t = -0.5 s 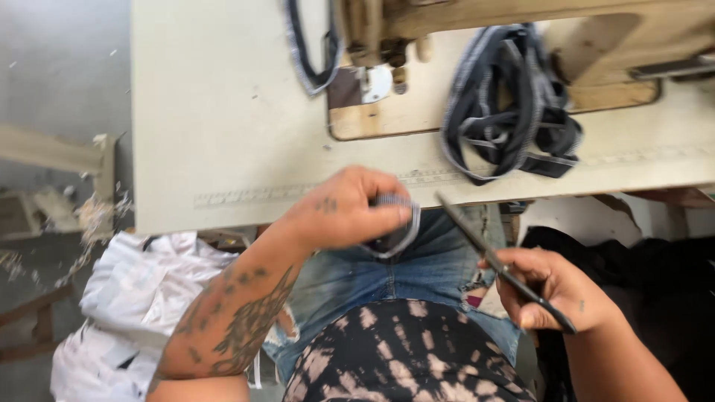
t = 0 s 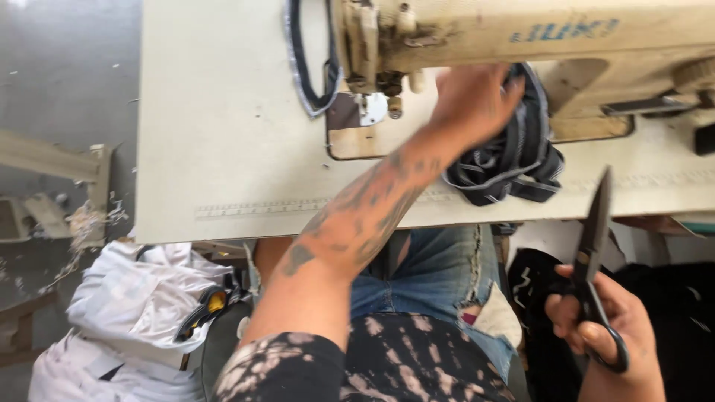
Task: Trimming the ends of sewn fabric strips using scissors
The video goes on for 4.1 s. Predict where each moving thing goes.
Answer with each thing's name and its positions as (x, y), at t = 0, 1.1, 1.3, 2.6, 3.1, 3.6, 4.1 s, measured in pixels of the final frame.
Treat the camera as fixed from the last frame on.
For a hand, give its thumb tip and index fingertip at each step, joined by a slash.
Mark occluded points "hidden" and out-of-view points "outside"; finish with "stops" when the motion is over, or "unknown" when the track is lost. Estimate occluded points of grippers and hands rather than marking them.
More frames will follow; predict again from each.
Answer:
black-handled scissors: (592, 274) (468, 226) (460, 208) (471, 299) (468, 303) (466, 292) (631, 258)
dark fabric loop with white stitching: (312, 58) (180, 177) (238, 239) (407, 243) (387, 250) (384, 251) (499, 160)
left hand: (510, 111)/(501, 83) (289, 180)/(273, 191) (355, 234)/(345, 245) (409, 249)/(404, 253) (400, 259)/(396, 264) (385, 263)/(381, 274) (521, 87)/(509, 98)
right hand: (584, 324)/(559, 265) (457, 277)/(475, 220) (435, 273)/(455, 202) (500, 354)/(457, 284) (502, 351)/(444, 304) (504, 339)/(453, 292) (637, 320)/(599, 256)

